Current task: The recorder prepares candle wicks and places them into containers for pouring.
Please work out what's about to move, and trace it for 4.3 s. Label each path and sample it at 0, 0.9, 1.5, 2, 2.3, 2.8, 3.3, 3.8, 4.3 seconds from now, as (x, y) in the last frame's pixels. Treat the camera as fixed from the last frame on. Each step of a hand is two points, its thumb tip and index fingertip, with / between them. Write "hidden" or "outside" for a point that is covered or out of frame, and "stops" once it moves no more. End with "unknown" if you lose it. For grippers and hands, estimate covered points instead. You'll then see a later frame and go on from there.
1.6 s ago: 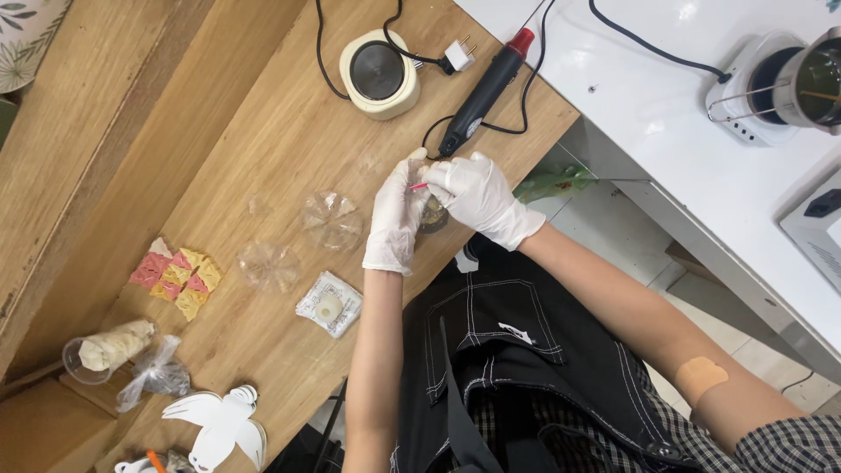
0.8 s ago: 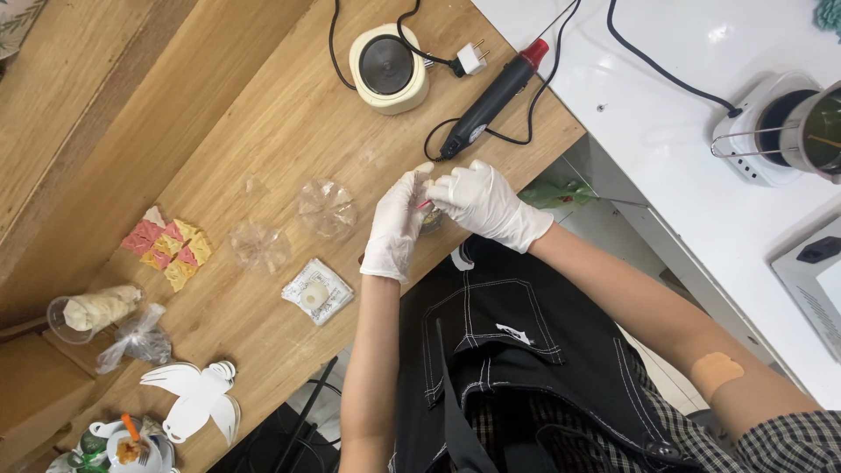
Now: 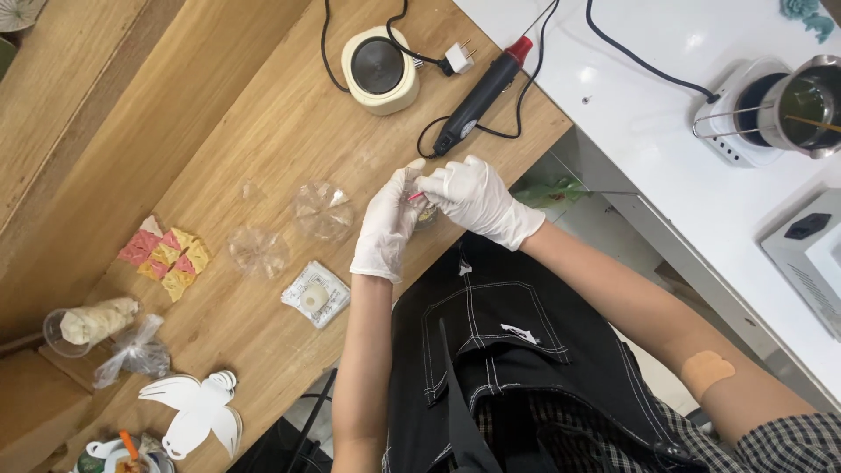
small clear plastic mold: (413, 202) (409, 200) (402, 190) stops
left hand: (406, 169)/(423, 164) (400, 170)/(421, 168) (395, 159)/(412, 154) (401, 161)/(417, 159) (397, 155)/(410, 155) (379, 157)/(396, 153) (388, 164)/(392, 162) (391, 172)/(394, 161) (393, 173)/(394, 158)

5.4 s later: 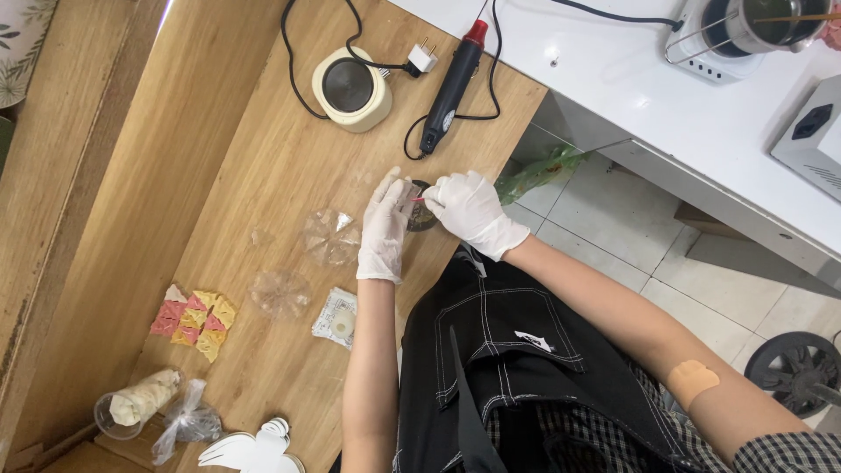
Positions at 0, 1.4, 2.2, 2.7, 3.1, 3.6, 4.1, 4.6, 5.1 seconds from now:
pink craft tool: (419, 200) (424, 198) (425, 202) (429, 189) (442, 185) (421, 194) (417, 201) (422, 207) (426, 205)
left hand: (396, 184)/(396, 171) (408, 190)/(403, 168) (411, 193)/(408, 170) (394, 181)/(412, 169) (390, 185)/(401, 172) (408, 182)/(420, 175) (406, 182)/(417, 180) (411, 186)/(422, 184) (387, 180)/(404, 171)
right hand: (426, 203)/(428, 199) (428, 203)/(435, 197) (434, 203)/(439, 203) (440, 194)/(437, 190) (452, 184)/(449, 176) (426, 198)/(431, 195) (425, 203)/(424, 198) (429, 207)/(430, 205) (428, 208)/(427, 204)

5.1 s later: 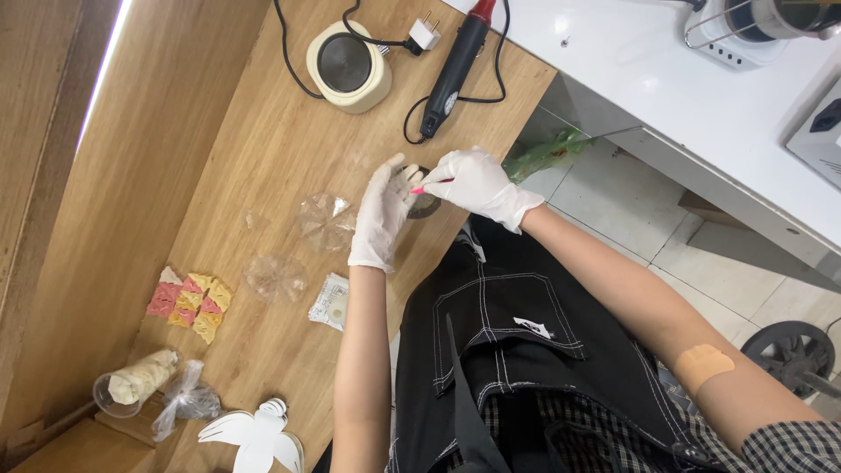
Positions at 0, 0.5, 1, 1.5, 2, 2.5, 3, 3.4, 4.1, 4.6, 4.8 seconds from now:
pink craft tool: (424, 188) (403, 186) (402, 184) (416, 179) (442, 184) (450, 191) (441, 185) (432, 196) (406, 224) (433, 224) (429, 224)
small clear plastic mold: (407, 189) (402, 186) (404, 181) (411, 182) (406, 188) (407, 198) (403, 201) (310, 300) (278, 251) (262, 258) (255, 261)
left hand: (385, 161)/(402, 153) (391, 160)/(402, 144) (398, 162)/(409, 146) (403, 164)/(413, 150) (383, 182)/(410, 168) (388, 188)/(415, 176) (418, 210)/(396, 185) (313, 295)/(295, 303) (263, 261)/(262, 251) (279, 227)/(260, 212) (282, 207)/(268, 196)
right hand: (427, 191)/(426, 187) (417, 191)/(412, 182) (416, 198)/(406, 185) (426, 188)/(425, 180) (445, 185)/(453, 185) (453, 191)/(464, 192) (441, 189)/(447, 182) (440, 200)/(438, 189) (409, 229)/(409, 216) (437, 230)/(443, 217) (435, 231)/(439, 219)

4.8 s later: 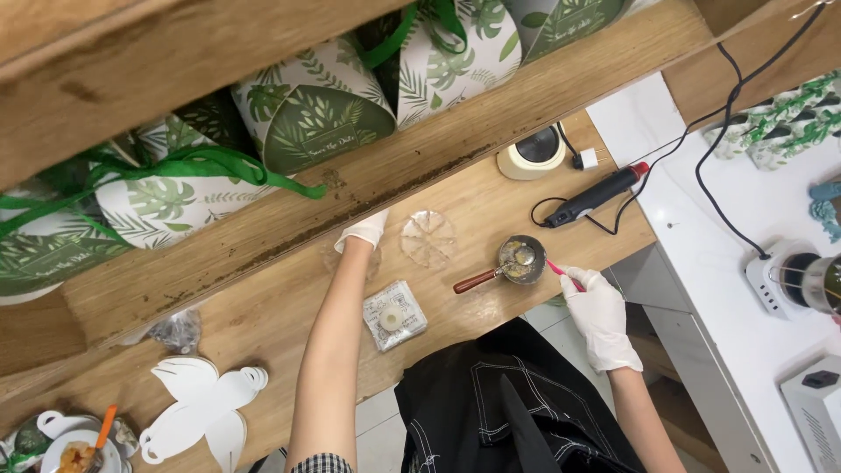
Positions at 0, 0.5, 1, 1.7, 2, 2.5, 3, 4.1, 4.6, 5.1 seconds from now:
pink craft tool: (557, 271) (547, 239) (547, 251) (538, 249) (529, 249) (521, 250) (518, 259) (525, 245) (540, 243) (560, 240)
small clear plastic mold: hidden (497, 231) (513, 248) (507, 257) (504, 256) (501, 255) (491, 256) (484, 258) (484, 258) (497, 249)
left hand: (391, 190)/(380, 174) (483, 210)/(504, 196) (505, 231)/(519, 228) (503, 236)/(514, 232) (497, 235)/(512, 232) (494, 235)/(511, 232) (483, 234)/(497, 230) (477, 244)/(482, 246) (476, 244)/(481, 247) (487, 225)/(514, 224)
right hand: (564, 279)/(565, 271) (552, 246)/(551, 233) (551, 255)/(553, 253) (541, 257)/(540, 251) (533, 256)/(532, 249) (525, 255)/(524, 257) (522, 261)/(520, 260) (528, 249)/(528, 247) (541, 249)/(535, 241) (560, 246)/(558, 235)

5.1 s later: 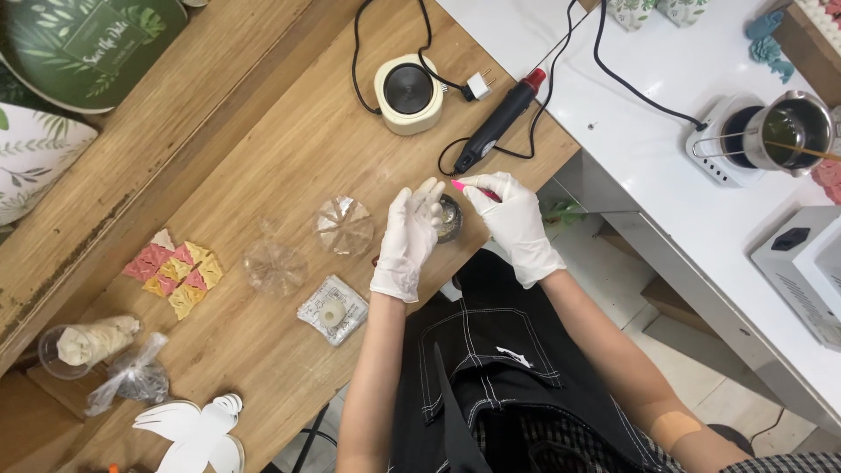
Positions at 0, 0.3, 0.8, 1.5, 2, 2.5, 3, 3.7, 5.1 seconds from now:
pink craft tool: (465, 187) (458, 195) (442, 195) (441, 185) (446, 189) (445, 193) (434, 204) (441, 212) (445, 219)
small clear plastic mold: (424, 210) (415, 214) (430, 196) (428, 187) (437, 191) (433, 195) (426, 203) (427, 208) (431, 216)
left hand: (405, 189)/(435, 180) (382, 193)/(415, 183) (404, 188)/(423, 170) (398, 167)/(429, 155) (411, 165)/(437, 150) (404, 169)/(443, 160) (395, 178)/(431, 173) (412, 194)/(427, 193) (417, 200)/(428, 199)
right hand: (465, 193)/(463, 181) (459, 199)/(455, 191) (448, 203)/(448, 191) (451, 188)/(454, 178) (456, 191)/(460, 194) (449, 200)/(453, 200) (439, 206)/(441, 203) (444, 218)/(443, 210) (443, 220)/(446, 219)

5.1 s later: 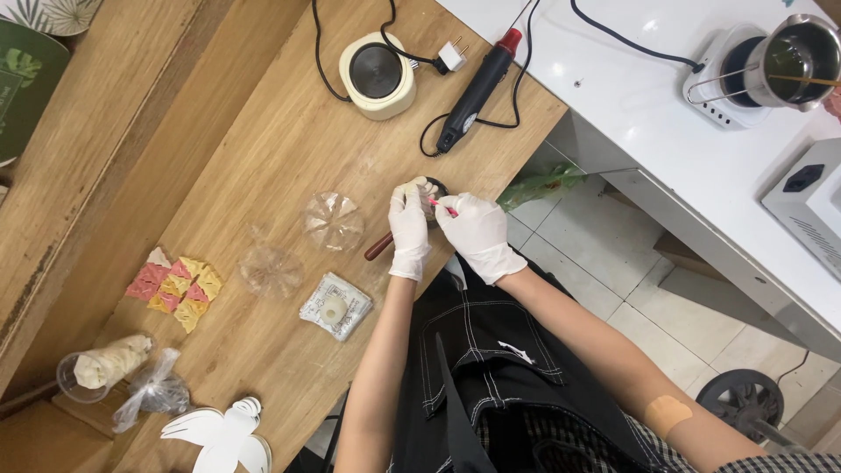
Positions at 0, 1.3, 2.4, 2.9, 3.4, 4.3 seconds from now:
pink craft tool: (439, 205) (447, 196) (441, 195) (429, 193) stops
left hand: (411, 184)/(423, 182) (410, 190)/(414, 191) (395, 177)/(420, 177) (400, 179)/(424, 178) stops
right hand: (437, 207)/(441, 205) (454, 198)/(450, 191) (441, 199)/(445, 195) (433, 196)/(439, 194) stops

